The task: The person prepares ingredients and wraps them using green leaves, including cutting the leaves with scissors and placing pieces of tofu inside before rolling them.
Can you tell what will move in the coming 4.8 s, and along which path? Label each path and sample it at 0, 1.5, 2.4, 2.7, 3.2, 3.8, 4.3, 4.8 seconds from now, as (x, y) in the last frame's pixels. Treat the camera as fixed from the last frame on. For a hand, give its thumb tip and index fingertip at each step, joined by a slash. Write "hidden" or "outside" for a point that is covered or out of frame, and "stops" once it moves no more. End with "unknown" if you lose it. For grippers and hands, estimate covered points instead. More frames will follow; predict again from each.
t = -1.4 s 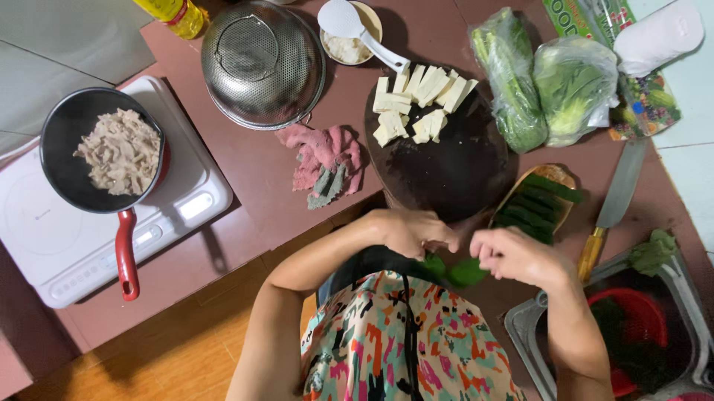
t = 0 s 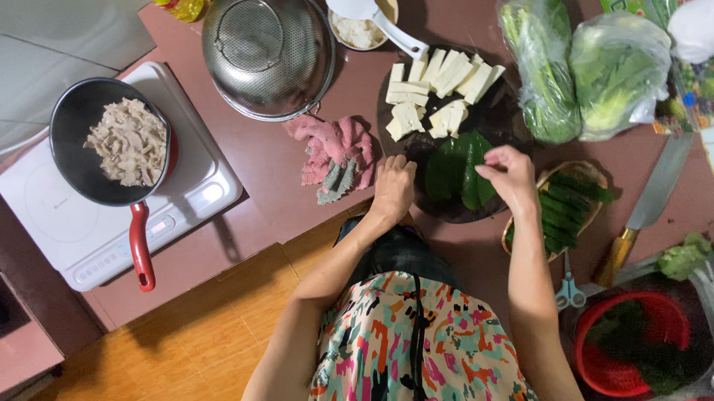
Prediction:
white tofu strip: (476, 82) (467, 189) hidden hidden (454, 194) stops
left hand: (407, 179)/(412, 170) (445, 194)/(458, 169) (446, 204)/(467, 191) (449, 209)/(467, 191) (431, 180)/(425, 172) (431, 179)/(433, 178) (441, 190)/(445, 187) (434, 217)/(456, 191)
right hand: (481, 168)/(487, 158) (483, 197)/(474, 189) (485, 201)/(501, 196) (484, 200)/(487, 197) (484, 195)/(489, 196) (474, 192)/(485, 184) (474, 202)/(478, 180) (462, 220)/(471, 189)

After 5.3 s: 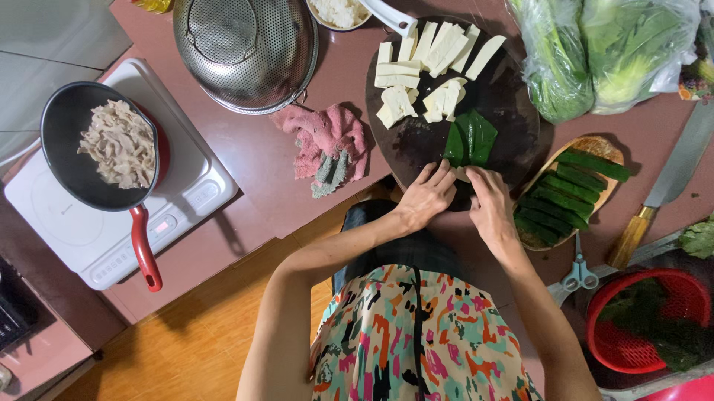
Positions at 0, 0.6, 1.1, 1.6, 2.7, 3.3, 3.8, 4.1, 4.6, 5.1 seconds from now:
green wrapping leaf: (470, 149) (468, 146) (470, 143) (468, 139) (472, 142) (470, 143) (468, 137) stops
left hand: (442, 196)/(448, 184) (440, 186)/(459, 173) (439, 160)/(454, 129) (446, 167)/(456, 153) (462, 163)/(464, 150) (458, 159)/(459, 151) (452, 163)/(462, 144) (444, 166)/(461, 148) (448, 163)/(463, 141) (451, 158)/(464, 143)
right hand: (473, 199)/(468, 168) (477, 185)/(479, 163) (482, 161)/(497, 137) (484, 155)/(494, 130) (475, 172)/(481, 157) (473, 172)/(478, 154) (472, 166)/(476, 151) (476, 164)/(475, 145) (478, 158)/(481, 147) (475, 163)/(479, 141)

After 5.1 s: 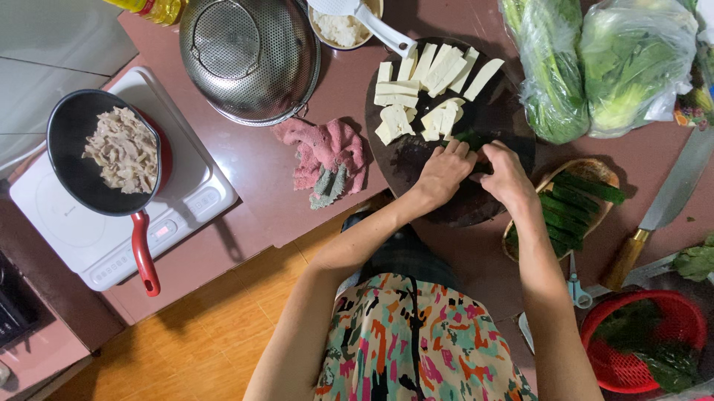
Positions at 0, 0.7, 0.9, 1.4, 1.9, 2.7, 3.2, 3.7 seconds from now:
green wrapping leaf: (475, 150) (475, 159) (475, 164) (476, 158) (488, 192) (542, 233) (555, 245) (581, 178)
left hand: (453, 173)/(466, 159) (449, 179)/(461, 168) (452, 182)/(462, 171) (457, 179)/(466, 159) (484, 203)/(489, 164) (535, 234)/(539, 228) (542, 248)/(546, 238) (563, 169)/(576, 165)
right hand: (477, 179)/(482, 157) (479, 179)/(482, 160) (482, 186)/(483, 167) (485, 168)/(480, 143) (500, 189)/(495, 167) (553, 234)/(555, 223) (578, 247)/(576, 240) (592, 285)/(591, 271)

